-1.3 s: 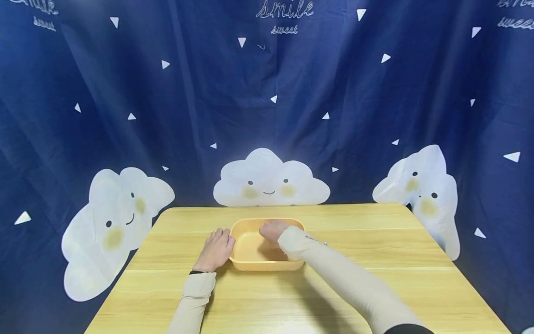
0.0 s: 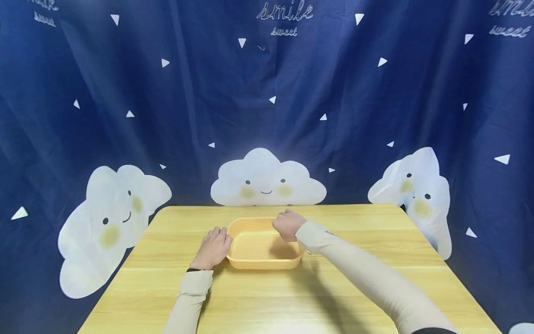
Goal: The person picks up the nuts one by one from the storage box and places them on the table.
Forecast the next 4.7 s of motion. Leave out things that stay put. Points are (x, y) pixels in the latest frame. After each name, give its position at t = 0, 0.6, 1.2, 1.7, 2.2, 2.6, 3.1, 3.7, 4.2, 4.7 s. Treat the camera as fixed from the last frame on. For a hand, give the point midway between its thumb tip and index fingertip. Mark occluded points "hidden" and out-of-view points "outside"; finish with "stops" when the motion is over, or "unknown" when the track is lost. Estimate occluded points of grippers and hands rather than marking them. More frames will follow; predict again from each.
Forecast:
small silver metal nut: hidden hidden hidden (317, 235) (325, 241) (324, 243) (325, 245) (331, 246) (332, 251) (327, 251)
right hand: (284, 233) (290, 232) (305, 233) (323, 237) (332, 243) (332, 247) (332, 249) (331, 250) (333, 251) (328, 252)

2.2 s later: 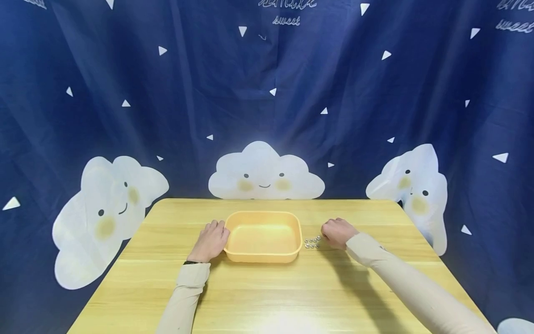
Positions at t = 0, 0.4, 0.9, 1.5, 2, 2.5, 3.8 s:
small silver metal nut: (323, 236) (323, 238) (323, 240) (329, 241) (329, 246) (325, 245) (322, 244)
right hand: (330, 238) (330, 242) (330, 244) (329, 245) (331, 245) (326, 247) (320, 246)

